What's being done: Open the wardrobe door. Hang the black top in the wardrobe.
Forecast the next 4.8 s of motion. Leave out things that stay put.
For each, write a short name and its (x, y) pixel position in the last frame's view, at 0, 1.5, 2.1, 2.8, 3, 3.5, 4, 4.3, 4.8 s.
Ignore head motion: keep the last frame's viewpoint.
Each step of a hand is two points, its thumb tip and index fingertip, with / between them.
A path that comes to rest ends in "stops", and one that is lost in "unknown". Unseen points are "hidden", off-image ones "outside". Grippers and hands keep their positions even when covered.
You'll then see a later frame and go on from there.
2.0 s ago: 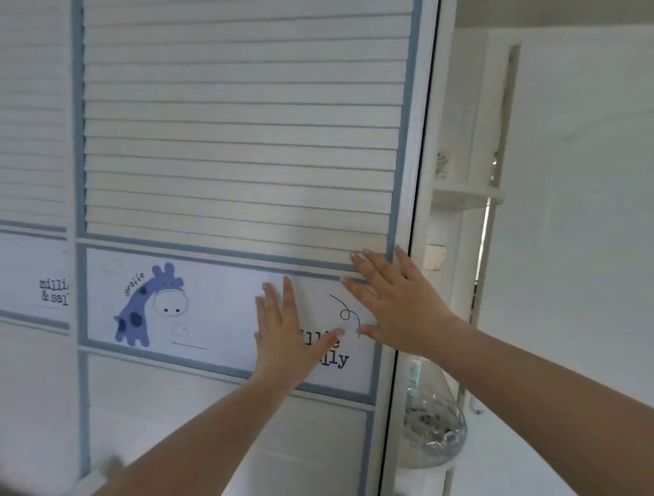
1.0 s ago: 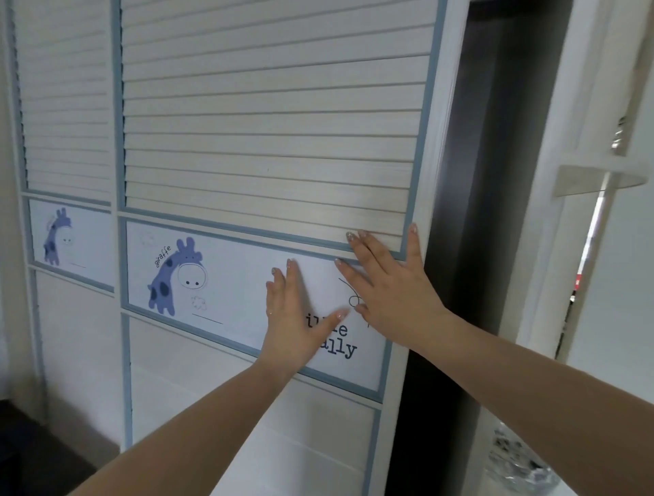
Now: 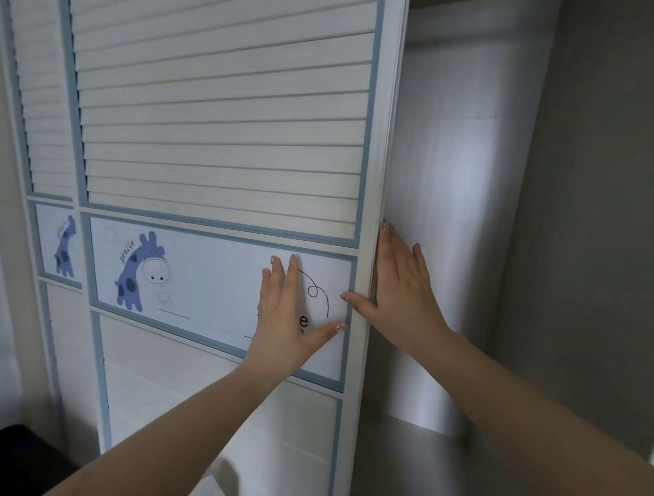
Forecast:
white louvered sliding wardrobe door: (220, 225) (153, 218) (137, 215) (127, 215) (125, 215) (128, 245) (128, 245) (128, 245) hidden
left hand: (345, 321)/(292, 254) (234, 294)/(203, 252) (214, 287)/(194, 264) (198, 287)/(172, 262) (197, 287)/(170, 262) (171, 337)/(163, 321) outside unknown
right hand: (341, 291)/(383, 224) (204, 263)/(240, 216) (184, 258)/(222, 217) (177, 260)/(222, 216) (180, 263)/(221, 218) (183, 323)/(179, 280) outside unknown

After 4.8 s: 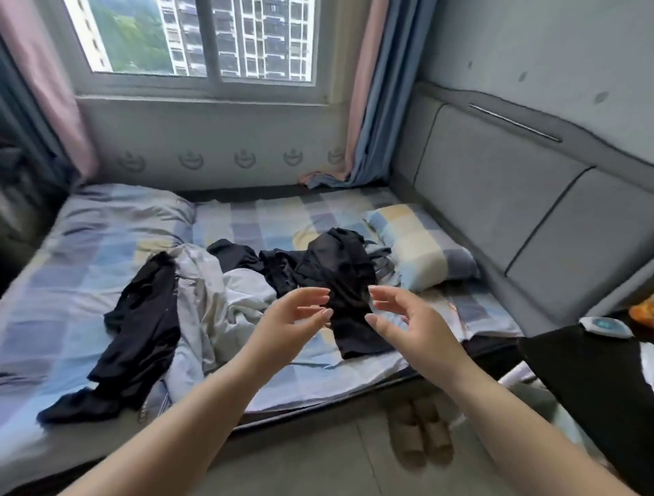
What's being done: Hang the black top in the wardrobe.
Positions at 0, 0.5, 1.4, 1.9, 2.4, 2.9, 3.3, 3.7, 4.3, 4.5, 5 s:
black long-sleeved top: (138, 337) (138, 337) (138, 337) (138, 337) (152, 322) (144, 324) (101, 291) (90, 222) (111, 195) (155, 207) (341, 260)
left hand: (331, 311)/(334, 294) (225, 271)/(224, 263) (78, 283)/(78, 278) (88, 307)/(89, 304) (107, 316)/(105, 316) (104, 310)/(106, 309) (64, 263)/(64, 260) (35, 172)/(39, 168) (80, 130)/(67, 131) (127, 123)/(116, 126) (316, 73)/(324, 83)
right hand: (364, 315)/(366, 286) (260, 259)/(257, 247) (138, 281)/(141, 277) (125, 287)/(129, 282) (135, 290)/(135, 285) (139, 278)/(135, 272) (135, 229)/(133, 227) (133, 154)/(132, 151) (165, 104)/(186, 107) (211, 114)/(234, 119) (494, 137)/(508, 166)

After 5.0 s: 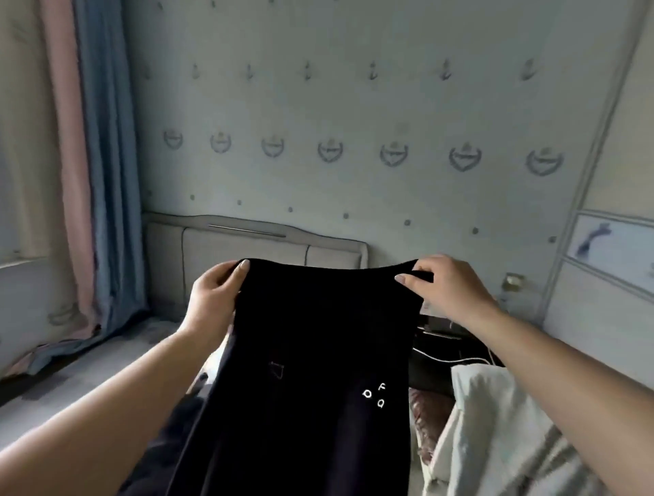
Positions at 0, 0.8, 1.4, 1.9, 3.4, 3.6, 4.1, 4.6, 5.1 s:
black long-sleeved top: (312, 378) outside outside outside outside outside outside outside outside
left hand: (248, 262)/(256, 267) (634, 251)/(645, 250) outside outside outside outside outside outside outside
right hand: (394, 275)/(415, 286) outside outside outside outside outside outside outside outside

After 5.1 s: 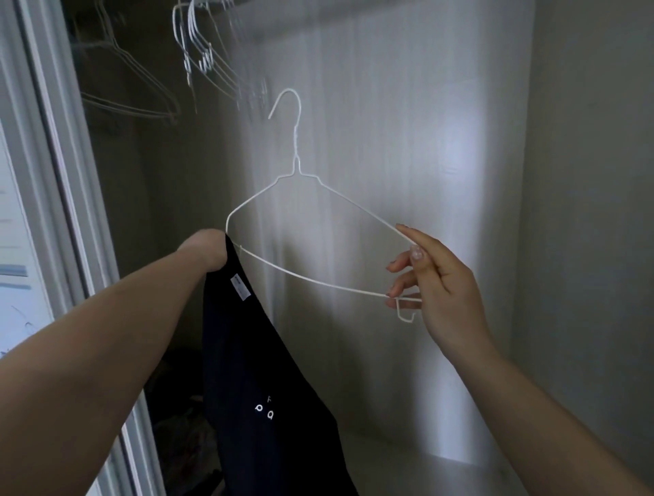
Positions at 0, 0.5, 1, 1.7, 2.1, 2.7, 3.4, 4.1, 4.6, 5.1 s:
black long-sleeved top: (268, 389) (249, 384) (286, 373) (312, 370) (309, 370) (298, 378) (280, 369) (339, 345) (359, 343) (368, 335)
white wire hanger: (307, 225) (300, 247) (300, 269) (322, 268) (325, 262) (316, 251) (260, 261) (314, 229) (350, 219) (365, 209)
left hand: (214, 250)/(218, 253) (222, 253)/(226, 247) (285, 247)/(296, 236) (305, 218)/(304, 232) (301, 213)/(297, 225) (291, 202)/(292, 219) (254, 235)/(258, 239) (308, 230)/(311, 213) (305, 239)/(308, 240) (318, 218)/(319, 224)
right hand: (413, 250)/(395, 229) (404, 258)/(386, 242) (383, 283)/(365, 267) (377, 317)/(394, 294) (316, 331)/(328, 311) (291, 352)/(303, 323) (377, 289)/(383, 283) (393, 247)/(389, 247) (446, 245)/(444, 246) (415, 233)/(427, 228)

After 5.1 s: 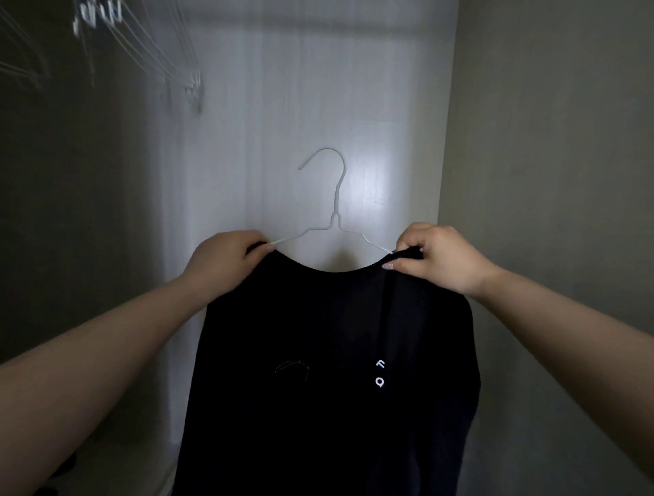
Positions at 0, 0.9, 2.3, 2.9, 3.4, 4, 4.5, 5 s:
black long-sleeved top: (332, 378) (350, 374) (363, 340) (377, 267) (454, 230) (501, 166) (501, 182) (518, 193)
white wire hanger: (335, 237) (354, 230) (364, 205) (386, 135) (439, 75) outside outside outside
left hand: (270, 241)/(268, 247) (272, 245)/(271, 256) (292, 240)/(300, 229) (316, 154)/(309, 159) (403, 114)/(389, 108) (554, 24)/(540, 14) (534, 75)/(525, 61) (435, 122)/(440, 116)
right hand: (384, 266)/(397, 261) (426, 254)/(416, 260) (425, 219)/(423, 227) (455, 160)/(447, 168) (507, 75)/(498, 92) outside outside (448, 75)/(440, 66)

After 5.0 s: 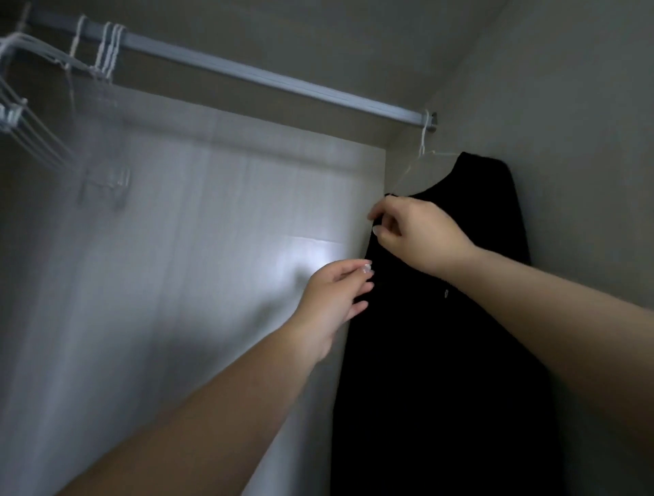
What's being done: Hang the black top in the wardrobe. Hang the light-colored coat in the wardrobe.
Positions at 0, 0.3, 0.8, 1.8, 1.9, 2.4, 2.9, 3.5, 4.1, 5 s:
left hand: (367, 268)/(372, 263) (240, 387)/(244, 381) unknown
right hand: (378, 226)/(370, 216) (279, 383)/(272, 366) outside unknown

